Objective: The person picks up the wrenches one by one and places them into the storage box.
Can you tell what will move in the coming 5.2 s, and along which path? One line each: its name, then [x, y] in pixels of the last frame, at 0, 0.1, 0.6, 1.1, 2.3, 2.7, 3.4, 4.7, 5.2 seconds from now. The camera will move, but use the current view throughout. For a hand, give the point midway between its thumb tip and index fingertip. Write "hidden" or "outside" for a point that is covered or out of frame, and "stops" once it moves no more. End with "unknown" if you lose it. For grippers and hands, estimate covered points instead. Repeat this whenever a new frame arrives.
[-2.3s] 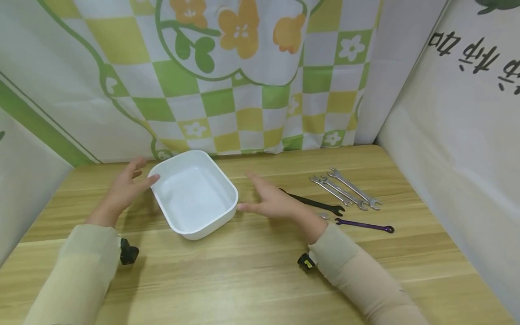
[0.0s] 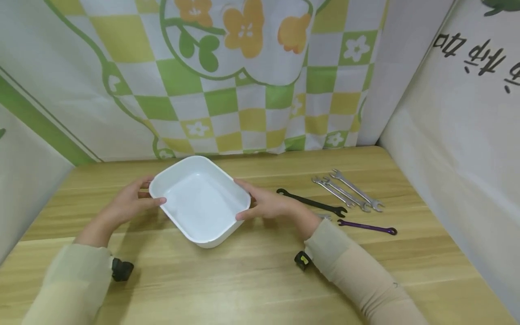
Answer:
white plastic storage box: [200, 200] [201, 202] [204, 208] [206, 214] [213, 214] stops
left hand: [158, 187] [159, 188] [163, 196] [165, 205] [165, 221] [162, 227] [167, 237] [152, 203] [155, 212]
right hand: [228, 196] [230, 196] [234, 200] [240, 204] [250, 195] [252, 190] [252, 185] [298, 178] [330, 201]

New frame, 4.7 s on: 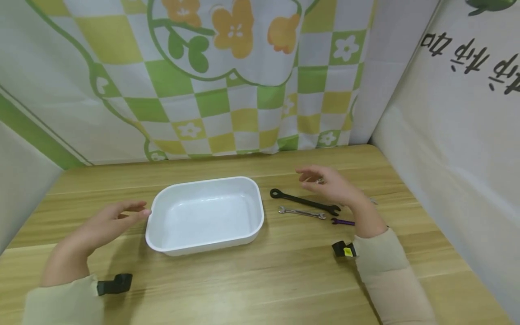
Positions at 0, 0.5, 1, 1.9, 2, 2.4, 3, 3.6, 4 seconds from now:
left hand: [143, 206] [147, 215] [150, 218] stops
right hand: [291, 178] [323, 200] [334, 214] [338, 223] [338, 223] [340, 223] [341, 224] [337, 225] [329, 220]

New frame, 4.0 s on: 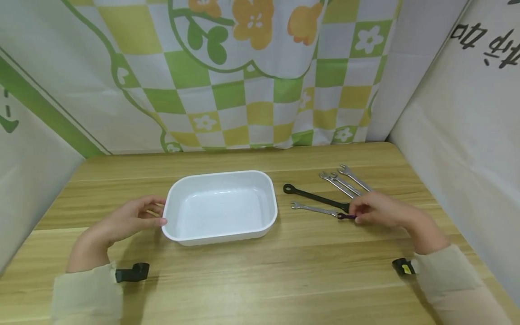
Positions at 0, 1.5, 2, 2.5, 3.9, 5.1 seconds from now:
purple wrench: [367, 219] [307, 204] [281, 206] [254, 207] [237, 227] [239, 230]
right hand: [344, 219] [284, 203] [259, 206] [235, 209] [220, 228] [221, 229]

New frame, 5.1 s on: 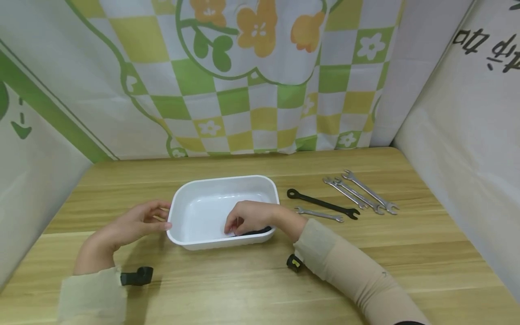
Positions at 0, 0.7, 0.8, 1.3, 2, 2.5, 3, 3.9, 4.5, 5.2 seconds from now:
right hand: [225, 232] [232, 219] [235, 215] [262, 200] [298, 194] [300, 203] [302, 214] [305, 220] [311, 222] [306, 219]

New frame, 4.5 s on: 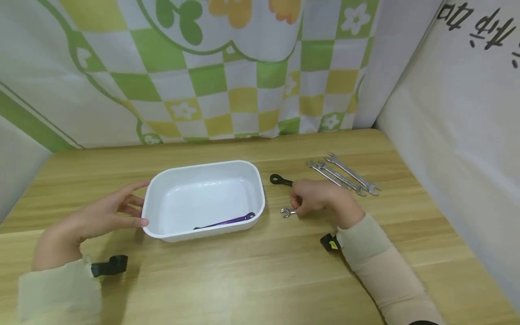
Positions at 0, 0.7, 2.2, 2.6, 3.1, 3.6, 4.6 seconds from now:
small silver wrench: [304, 210] [305, 205] [302, 194] [301, 191] [291, 190] [268, 192] [227, 200]
right hand: [294, 209] [290, 206] [285, 194] [283, 192] [274, 191] [253, 194] [214, 203]

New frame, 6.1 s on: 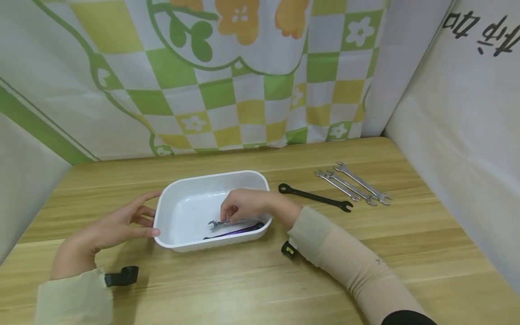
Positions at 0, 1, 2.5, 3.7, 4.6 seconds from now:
right hand: [222, 221] [222, 213] [286, 175] [293, 194] [297, 204]

